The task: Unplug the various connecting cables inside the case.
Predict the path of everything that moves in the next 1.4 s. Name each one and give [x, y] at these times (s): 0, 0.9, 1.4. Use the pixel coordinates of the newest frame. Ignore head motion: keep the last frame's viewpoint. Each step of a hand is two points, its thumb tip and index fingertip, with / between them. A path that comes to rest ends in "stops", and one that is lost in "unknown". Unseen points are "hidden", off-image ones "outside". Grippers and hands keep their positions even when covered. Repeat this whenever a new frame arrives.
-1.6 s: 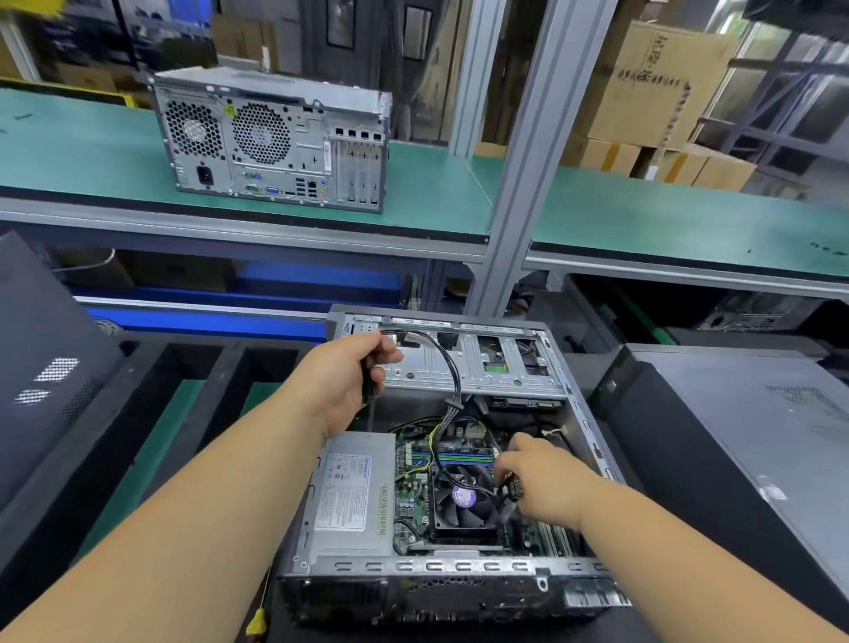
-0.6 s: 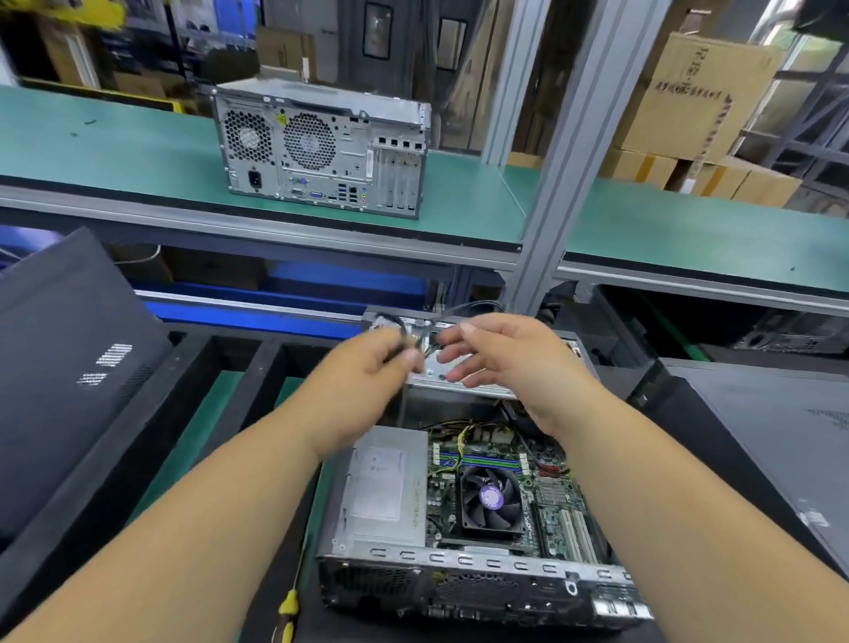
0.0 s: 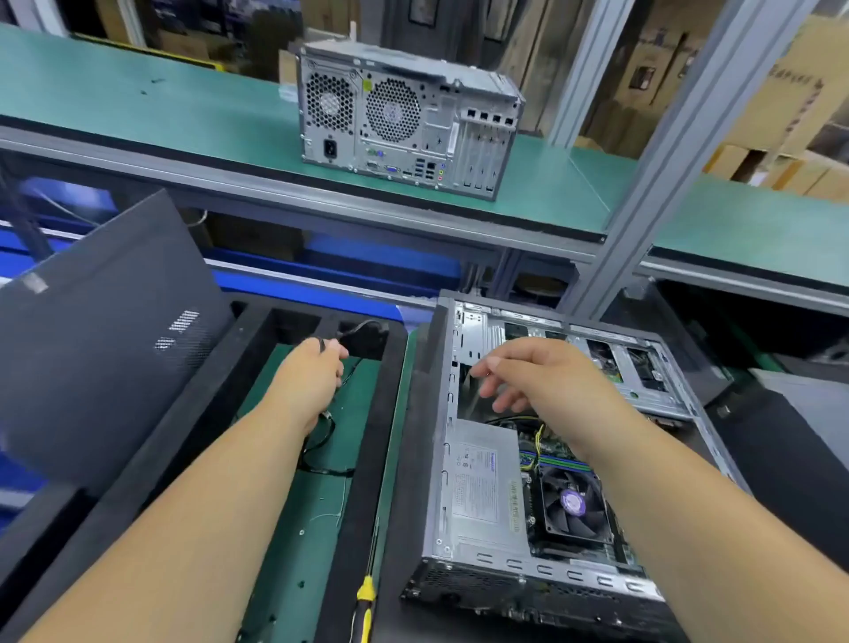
black drive cable with connectors: [340, 345] [363, 416] [363, 416]
left hand: [329, 341]/[345, 355] [398, 346]/[406, 349] [524, 394]/[538, 399]
right hand: [490, 359]/[471, 375] [596, 397]/[576, 405] [615, 456]/[600, 455]

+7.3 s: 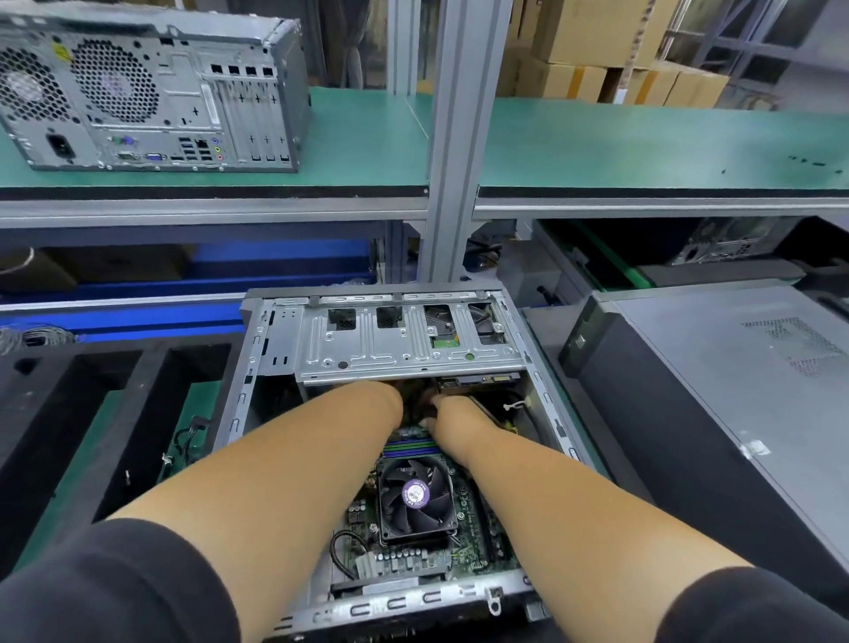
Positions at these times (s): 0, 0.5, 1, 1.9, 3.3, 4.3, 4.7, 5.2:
yellow and black power cable: hidden [381, 433] [381, 433] [381, 445] [371, 453] hidden hidden hidden
left hand: [379, 420]/[376, 406] [348, 419]/[345, 427] [359, 421]/[354, 424] [408, 412]/[382, 411] [365, 424]/[362, 430] [400, 451]/[394, 437] [399, 449]/[387, 444] [400, 447]/[385, 448]
right hand: [428, 418]/[429, 396] [416, 414]/[418, 397] [418, 413]/[412, 391] [420, 412]/[414, 394] [392, 414]/[406, 412] [501, 481]/[499, 472] [486, 462]/[483, 456] [499, 432]/[493, 428]

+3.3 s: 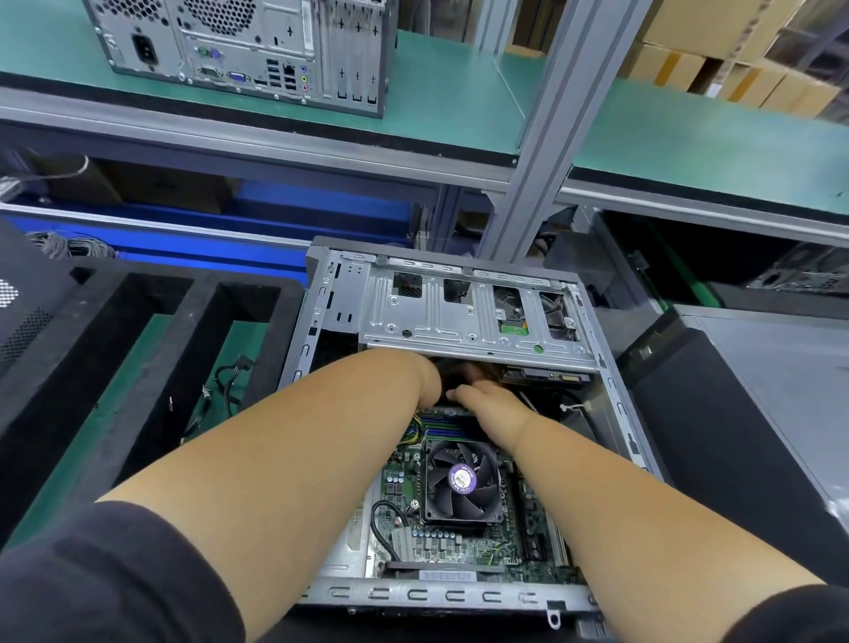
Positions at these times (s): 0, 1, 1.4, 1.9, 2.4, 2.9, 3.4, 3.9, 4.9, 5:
left hand: [414, 397]/[410, 402] [451, 432]/[442, 416] [450, 430]/[435, 422] [450, 428]/[432, 425] [457, 440]/[436, 421] [458, 439]/[443, 410] [457, 439]/[440, 410] [456, 438]/[441, 408] [460, 440]/[447, 400] [457, 440]/[449, 390]
right hand: [443, 392]/[452, 391] [545, 482]/[540, 471] [528, 458]/[521, 450] [548, 431]/[539, 425] [543, 435]/[542, 431] [547, 441]/[545, 438] [545, 436]/[541, 433] [549, 435]/[545, 430] [512, 440]/[508, 416] [526, 454]/[523, 421]

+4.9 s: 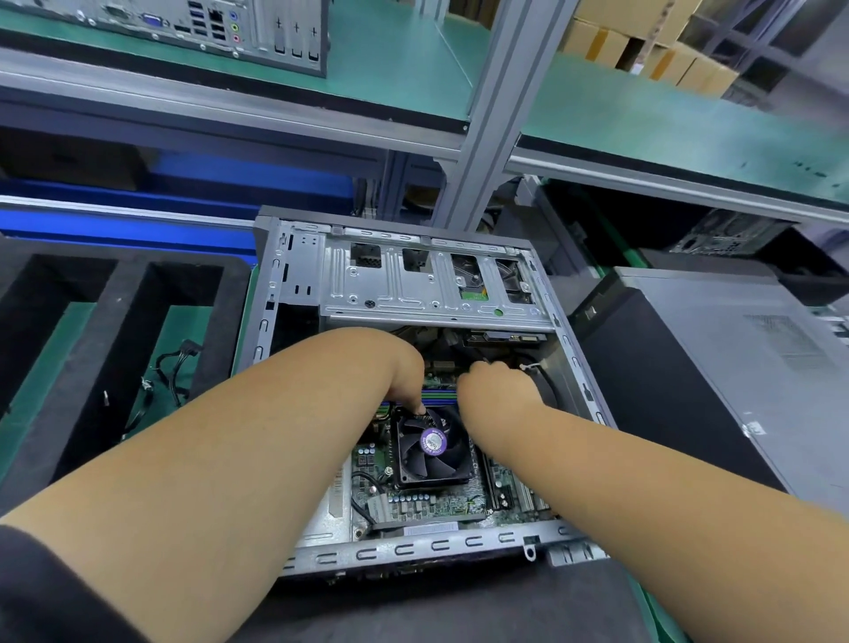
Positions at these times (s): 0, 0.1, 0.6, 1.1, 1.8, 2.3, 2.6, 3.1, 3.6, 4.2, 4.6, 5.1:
left hand: [428, 406]/[412, 369] [425, 406]/[413, 359] [426, 380]/[455, 357] [426, 386]/[405, 368] [430, 390]/[410, 372] [429, 389]/[409, 372] [428, 391]/[406, 375] [420, 385]/[401, 366] [463, 420]/[460, 372] [482, 461]/[469, 412] [483, 488]/[474, 420] [458, 493]/[470, 407]
right hand: [477, 401]/[471, 379] [490, 413]/[485, 383] [458, 403]/[445, 398] [488, 394]/[484, 382] [503, 379]/[500, 368] [508, 378]/[502, 367] [505, 375]/[498, 361] [501, 397]/[466, 386] [537, 452]/[548, 459] [533, 487]/[517, 478] [533, 488]/[531, 487] [498, 444]/[522, 435]

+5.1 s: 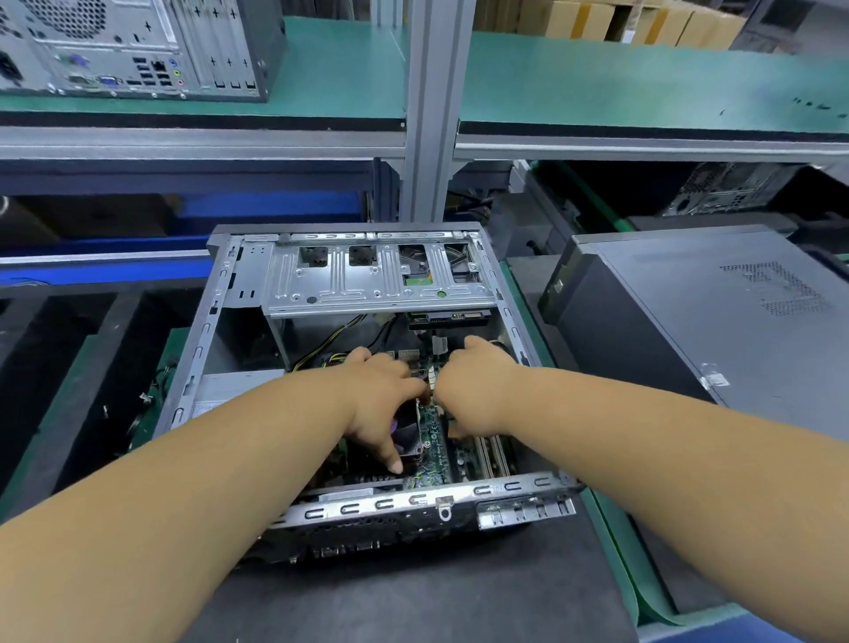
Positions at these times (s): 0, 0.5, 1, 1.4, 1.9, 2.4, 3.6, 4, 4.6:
yellow and black power cable: [334, 359] [334, 359] [334, 359] [334, 359] [334, 359] [334, 359] [334, 359] [334, 359] [329, 376]
left hand: [406, 470]/[426, 389] [384, 370]/[388, 355] [377, 367]/[383, 365] [377, 369]/[382, 367] [389, 352]/[400, 345] [310, 399]/[321, 405] [298, 337]/[308, 347] [290, 330]/[299, 343] [290, 359]/[288, 371]
right hand: [450, 421]/[466, 408] [441, 450]/[447, 441] [440, 458]/[457, 459] [441, 468]/[456, 461] [427, 437]/[426, 435] [363, 473]/[349, 477] [363, 482]/[359, 485] [331, 495]/[329, 485] [336, 348]/[347, 360]

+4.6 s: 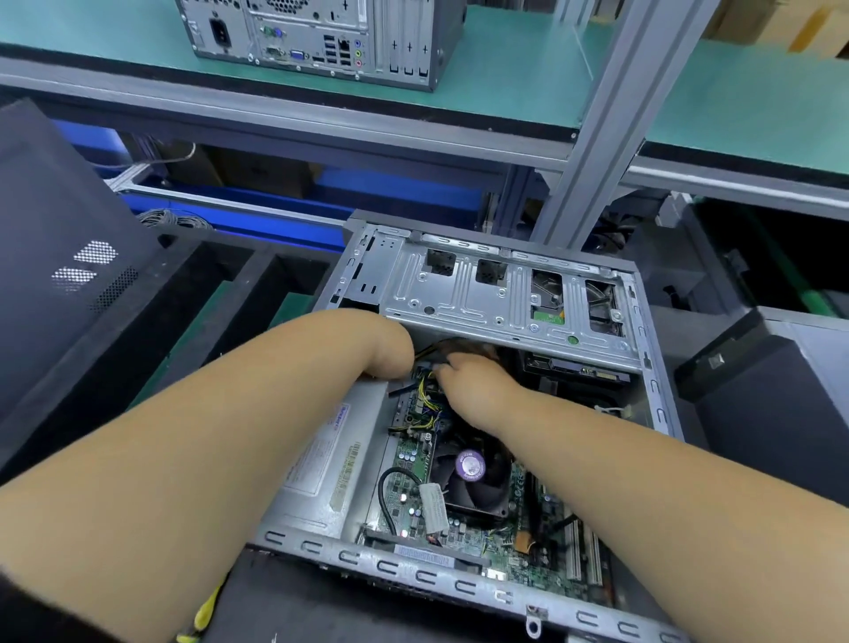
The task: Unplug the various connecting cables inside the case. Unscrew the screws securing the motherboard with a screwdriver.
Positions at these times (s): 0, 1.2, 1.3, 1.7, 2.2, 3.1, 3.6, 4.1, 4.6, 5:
yellow and black screwdriver: [207, 607] [207, 607] [207, 607] [207, 607] [207, 607] [65, 456] [358, 420] [625, 388] [631, 404] [573, 419]
left hand: [391, 365]/[385, 375] [409, 386]/[400, 386] [409, 376]/[395, 387] [370, 347]/[397, 341] [182, 458]/[175, 457] [184, 400]/[151, 410] [386, 322]/[384, 332] [519, 378]/[516, 394] [543, 437]/[530, 415] [451, 382]/[441, 367]
right hand: [438, 365]/[444, 379] [425, 356]/[439, 370] [422, 363]/[443, 374] [412, 354]/[395, 371] [230, 374]/[176, 390] [252, 447]/[199, 448] [448, 377]/[450, 369] [631, 318]/[617, 346] [649, 349]/[654, 394] [573, 380]/[589, 402]

